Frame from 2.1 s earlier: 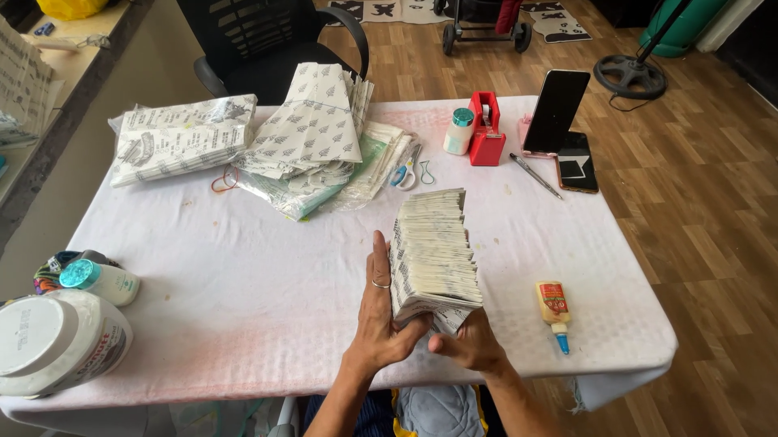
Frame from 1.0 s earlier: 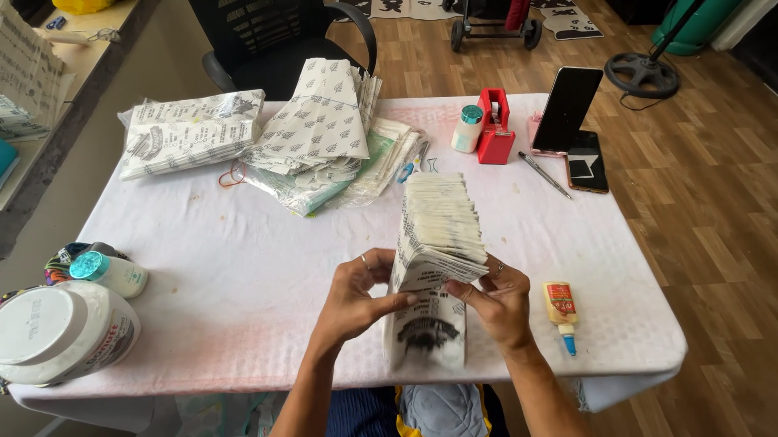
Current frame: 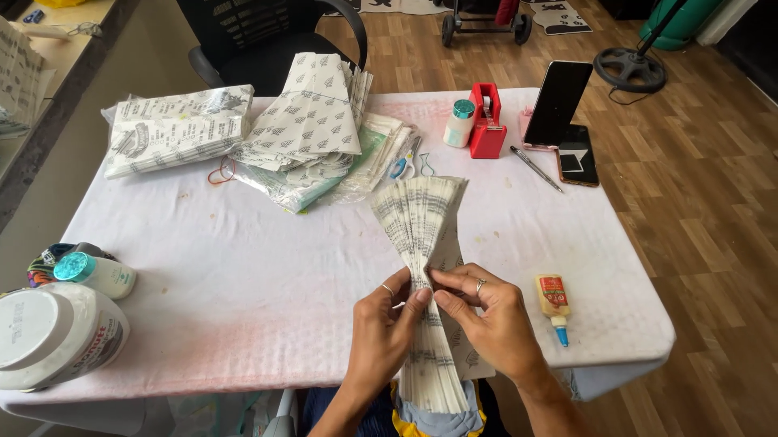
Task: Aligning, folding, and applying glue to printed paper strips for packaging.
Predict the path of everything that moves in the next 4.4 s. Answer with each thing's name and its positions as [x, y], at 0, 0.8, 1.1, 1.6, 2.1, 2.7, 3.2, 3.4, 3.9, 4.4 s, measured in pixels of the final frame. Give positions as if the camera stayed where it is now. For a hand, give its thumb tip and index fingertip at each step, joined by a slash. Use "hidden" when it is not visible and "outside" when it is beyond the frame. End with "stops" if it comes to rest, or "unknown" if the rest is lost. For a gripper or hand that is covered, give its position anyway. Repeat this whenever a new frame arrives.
stack of printed paper wrappers: [425, 282] [429, 276] [422, 275] [448, 261] [407, 272] [420, 235] [420, 236] [422, 235] [426, 240] [403, 286]
left hand: [426, 293]/[408, 268] [429, 286]/[413, 258] [416, 280]/[417, 271] [365, 275]/[373, 251] [400, 270]/[393, 249] [417, 289]/[371, 223] [415, 287]/[364, 227] [416, 281]/[374, 226] [413, 282]/[375, 233] [409, 312]/[378, 225]
right hand: [436, 296]/[429, 272] [441, 294]/[441, 257] [437, 288]/[435, 254] [512, 259]/[512, 218] [433, 269]/[428, 237] [414, 309]/[407, 273] [423, 288]/[411, 256] [427, 282]/[418, 258] [430, 276]/[437, 256] [431, 312]/[433, 293]

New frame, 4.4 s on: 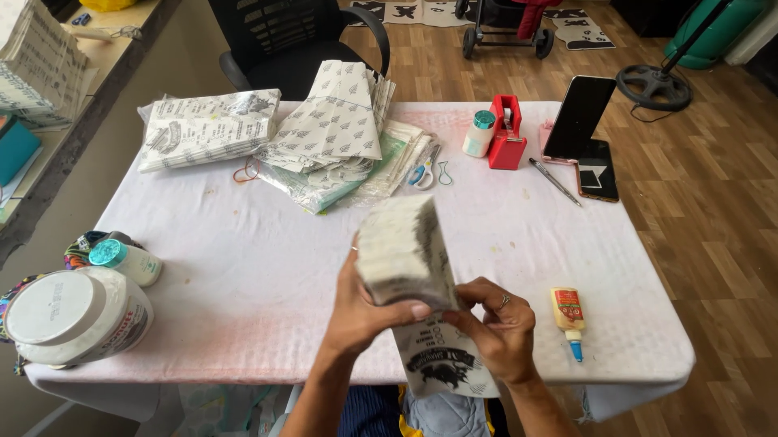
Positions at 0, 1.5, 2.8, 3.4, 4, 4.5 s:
stack of printed paper wrappers: [419, 285] [442, 287] [422, 260] [432, 241] [459, 248] [441, 271]
left hand: [425, 309]/[398, 225] [379, 321]/[384, 288] [385, 310]/[315, 221] [425, 289]/[403, 272] [430, 300]/[415, 267] [409, 310]/[397, 294]
right hand: [445, 314]/[448, 295] [439, 327]/[432, 252] [462, 283]/[467, 267] [421, 297]/[431, 257] [447, 288]/[445, 281] [444, 293]/[439, 295]

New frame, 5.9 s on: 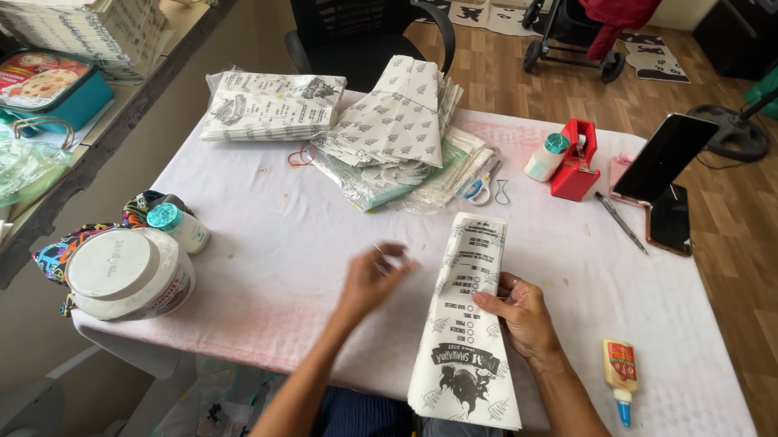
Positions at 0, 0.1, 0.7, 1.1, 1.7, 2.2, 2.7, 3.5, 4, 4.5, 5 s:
stack of printed paper wrappers: [468, 316] [468, 313] [472, 303] [472, 303] [473, 304] [477, 304] [477, 305] [474, 307] [478, 309] [490, 313] [492, 312]
clear plastic bag: hidden hidden hidden hidden hidden hidden hidden [354, 182] [338, 183] [310, 214] [363, 306]
left hand: [412, 267]/[404, 251] [371, 216]/[365, 207] [365, 197]/[360, 195] [364, 194]/[355, 188] [365, 196]/[335, 180] [328, 185]/[339, 183] [347, 190]/[335, 179] [305, 177]/[317, 179] [312, 210]/[300, 173] [307, 181]/[322, 213] [316, 246]/[303, 249]
right hand: [469, 297]/[475, 284] [478, 295]/[479, 279] [485, 290]/[485, 274] [488, 290]/[488, 275] [489, 289]/[489, 274] [492, 291]/[490, 270] [493, 292]/[491, 273] [492, 291]/[492, 272] [495, 293]/[495, 275] [504, 292]/[502, 273] [509, 294]/[506, 276]

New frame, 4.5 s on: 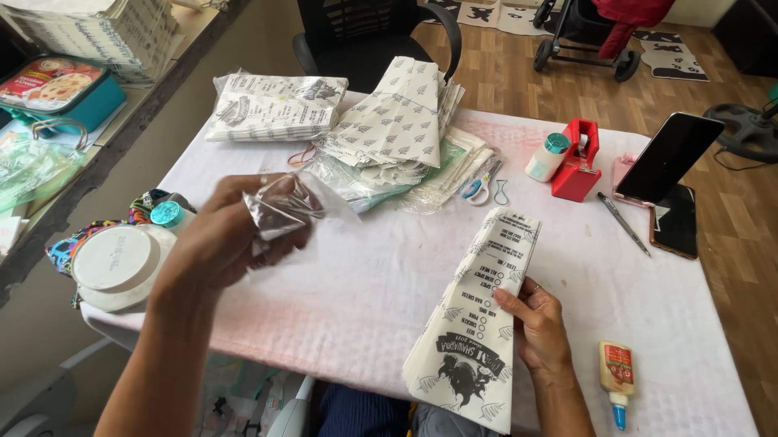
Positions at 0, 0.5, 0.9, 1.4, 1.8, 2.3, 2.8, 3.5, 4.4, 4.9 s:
stack of printed paper wrappers: [483, 313] [484, 313] [503, 310] [507, 313] [518, 317] [486, 340] [497, 342] [496, 366] [514, 370] [510, 375]
clear plastic bag: [298, 212] [358, 305] [352, 297] [344, 308] [357, 267] [391, 268] [325, 305] [380, 280] [419, 328] [414, 304]
left hand: [294, 180]/[310, 212] [311, 245]/[299, 247] [291, 248]/[260, 215] [302, 277]/[346, 249] [347, 241]/[339, 269] [369, 257]/[348, 238] [371, 388]/[356, 366] [422, 325]/[430, 313] [406, 339]/[382, 309] [378, 322]/[424, 275]
right hand: [497, 293]/[496, 274] [502, 294]/[500, 276] [521, 291]/[524, 278] [527, 289]/[525, 279] [542, 316]/[565, 324] [501, 329]/[497, 303] [517, 329]/[512, 305] [510, 372]/[508, 342] [494, 379]/[489, 353] [518, 368]/[515, 341]

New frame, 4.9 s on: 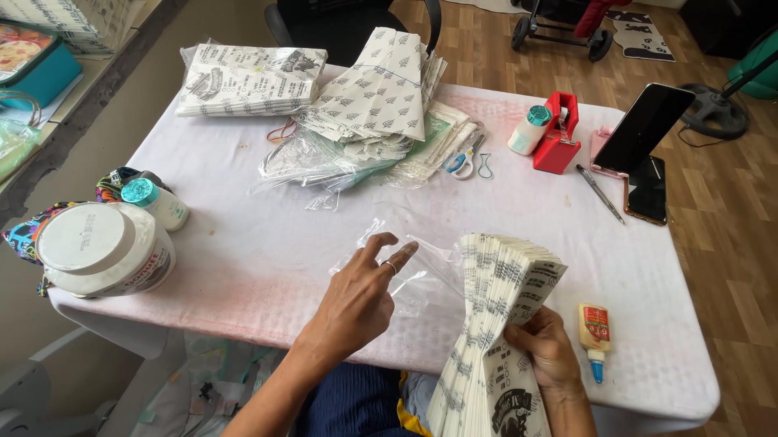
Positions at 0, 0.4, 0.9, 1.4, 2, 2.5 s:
stack of printed paper wrappers: [496, 337] [540, 316] [528, 281] [503, 283] [475, 290] [481, 291]
clear plastic bag: [407, 267] [414, 291] [412, 243] stops
left hand: [369, 291]/[413, 243] [421, 277]/[398, 287] [481, 340]/[453, 291] [415, 290]/[435, 290] [419, 329]/[421, 255] [431, 310]/[412, 248]
right hand: [504, 331]/[501, 306] [561, 313]/[573, 291] [530, 293]/[535, 321] [595, 313]/[669, 263] [488, 315]/[486, 275] [466, 329]/[474, 256]

